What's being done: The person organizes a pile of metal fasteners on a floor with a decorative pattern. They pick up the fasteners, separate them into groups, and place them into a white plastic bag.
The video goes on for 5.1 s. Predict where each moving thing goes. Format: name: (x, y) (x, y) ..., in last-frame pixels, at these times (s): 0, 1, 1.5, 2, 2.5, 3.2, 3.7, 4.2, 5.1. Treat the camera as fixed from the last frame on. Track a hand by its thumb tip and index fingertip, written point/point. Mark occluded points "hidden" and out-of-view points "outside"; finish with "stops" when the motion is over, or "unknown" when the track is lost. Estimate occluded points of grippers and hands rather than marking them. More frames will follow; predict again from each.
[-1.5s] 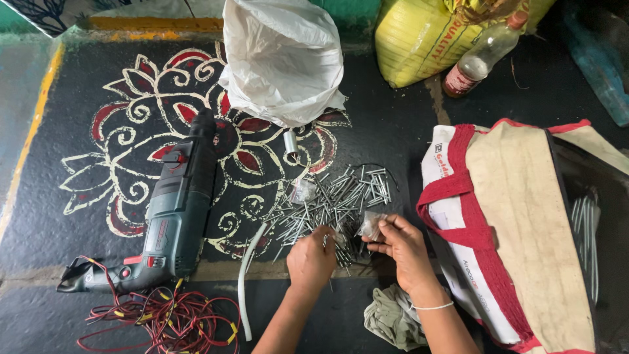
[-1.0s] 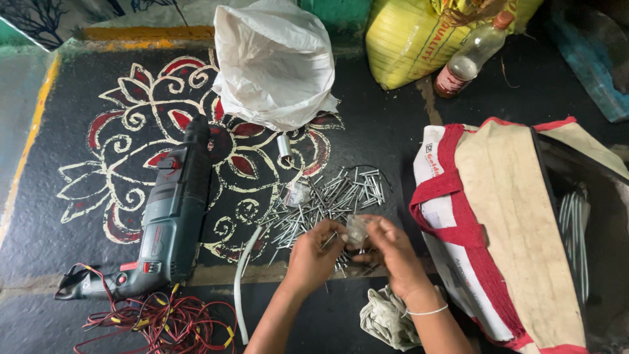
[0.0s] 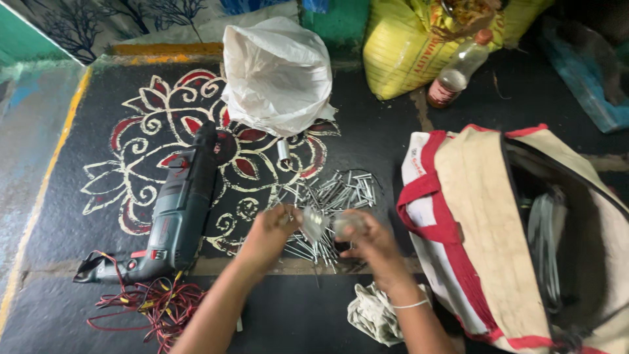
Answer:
bunch of long steel nails: hidden (292, 232) (281, 238) (278, 233) (280, 236) (271, 239) (264, 240) (307, 258) (298, 252)
left hand: (300, 220)/(303, 218) (289, 239)/(288, 221) (268, 224)/(278, 216) (250, 223)/(280, 215) (264, 224)/(282, 219) (300, 235)/(315, 250) (259, 225)/(263, 240) (288, 234)/(310, 235) (280, 238)/(296, 236)
right hand: (346, 230)/(343, 216) (382, 236)/(379, 227) (346, 240)/(343, 229) (319, 266)/(311, 247) (365, 227)/(357, 225) (335, 235)/(331, 224) (340, 263)/(350, 266) (324, 260)/(325, 255) (321, 275)/(309, 257)

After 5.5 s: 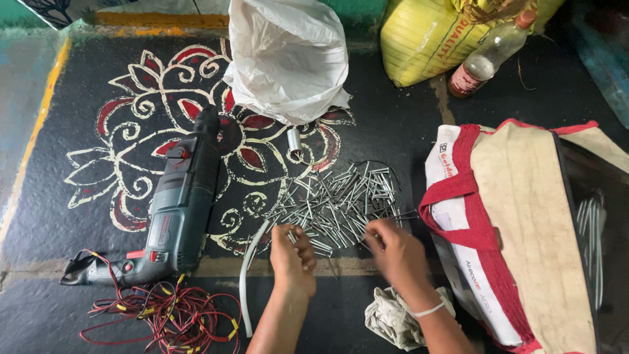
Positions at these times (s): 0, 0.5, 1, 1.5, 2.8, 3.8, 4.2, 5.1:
bunch of long steel nails: (294, 240) (326, 250) (321, 242) (288, 236) (311, 244) (331, 251) (322, 244) (306, 239)
left hand: (282, 227)/(297, 235) (310, 226)/(329, 230) (310, 217)/(328, 240) (272, 210)/(290, 224) (303, 225)/(318, 229) (316, 230)/(331, 224) (304, 230)/(315, 221) (301, 226)/(307, 227)
right hand: (364, 236)/(369, 229) (395, 224)/(389, 218) (364, 247)/(357, 236) (354, 249)/(352, 240) (354, 261)/(349, 257) (359, 239)/(363, 236) (330, 269)/(340, 260) (361, 248)/(365, 243)

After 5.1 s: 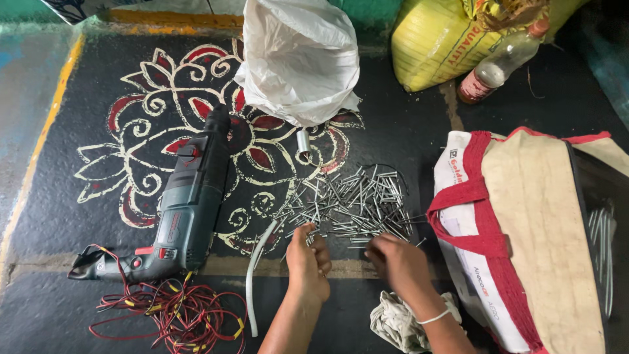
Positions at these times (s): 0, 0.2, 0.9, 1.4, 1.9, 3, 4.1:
bunch of long steel nails: (312, 241) (311, 238) (326, 259) (312, 249) (321, 250) (353, 263) (333, 260)
left hand: (307, 228)/(313, 229) (307, 227)/(312, 230) (312, 231)/(328, 238) (296, 221)/(314, 229) (306, 223)/(317, 224) (341, 234)/(355, 239) (326, 234)/(336, 234)
right hand: (367, 252)/(371, 247) (365, 258)/(365, 248) (367, 243)/(367, 235) (382, 247)/(372, 230) (388, 244)/(387, 235) (371, 254)/(364, 246) (377, 252)/(374, 241)

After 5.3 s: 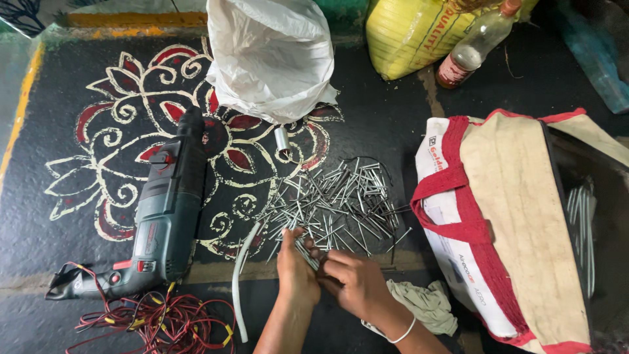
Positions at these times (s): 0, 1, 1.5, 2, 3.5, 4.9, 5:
bunch of long steel nails: (307, 255) (312, 255) (318, 254) (296, 252) (318, 258) (318, 252) (321, 253)
left hand: (284, 230)/(302, 231) (291, 226)/(308, 231) (290, 227)/(307, 227) (271, 223)/(294, 235) (301, 224)/(318, 231) (298, 225)/(312, 225) (301, 224)/(316, 226)
right hand: (322, 282)/(330, 274) (361, 248)/(352, 214) (339, 254)/(341, 249) (361, 241)/(359, 229) (342, 251)/(341, 245) (349, 254)/(348, 252) (340, 262)/(340, 262)

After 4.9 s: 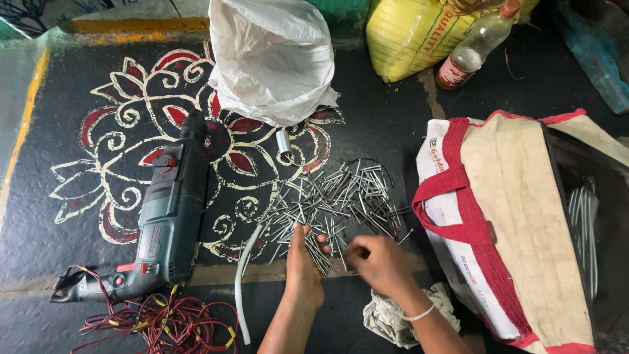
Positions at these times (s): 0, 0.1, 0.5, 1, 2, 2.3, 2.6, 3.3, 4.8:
bunch of long steel nails: (317, 254) (320, 254) (309, 251) (310, 256) (310, 258) (295, 250) (301, 252) (310, 258) (316, 252)
left hand: (297, 227)/(311, 227) (300, 226)/(315, 228) (292, 224)/(309, 239) (291, 222)/(309, 239) (289, 223)/(311, 237) (281, 225)/(295, 233) (286, 223)/(300, 232) (286, 225)/(310, 237) (292, 226)/(313, 226)
right hand: (348, 255)/(347, 254) (339, 263)/(340, 263) (377, 237)/(382, 231) (393, 231)/(393, 231) (352, 241)/(349, 234) (341, 254)/(332, 239) (347, 251)/(342, 242) (343, 248)/(339, 239) (360, 254)/(347, 241)

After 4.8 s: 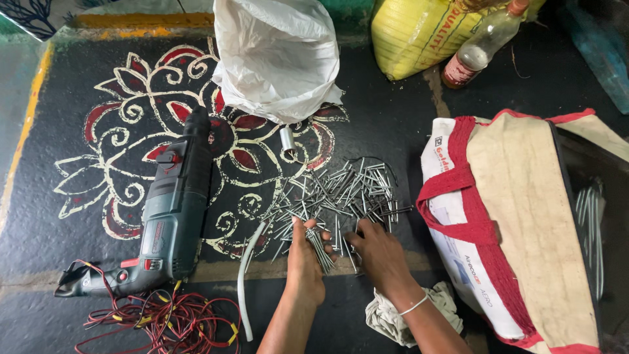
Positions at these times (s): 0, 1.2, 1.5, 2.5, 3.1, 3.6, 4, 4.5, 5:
bunch of long steel nails: (319, 249) (311, 254) (315, 257) (307, 253) (306, 252) (318, 252) (307, 252) (302, 251) (311, 251)
left hand: (296, 222)/(316, 223) (288, 222)/(311, 239) (292, 224)/(314, 231) (277, 226)/(301, 227) (276, 223)/(305, 236) (292, 227)/(312, 228) (278, 225)/(304, 226) (275, 222)/(302, 234) (285, 224)/(308, 226)
right hand: (363, 251)/(350, 238) (348, 255)/(355, 247) (352, 247)/(357, 240) (331, 276)/(329, 262) (366, 248)/(367, 245) (368, 236)/(370, 228) (324, 274)/(328, 264) (353, 255)/(337, 243) (360, 249)/(347, 240)

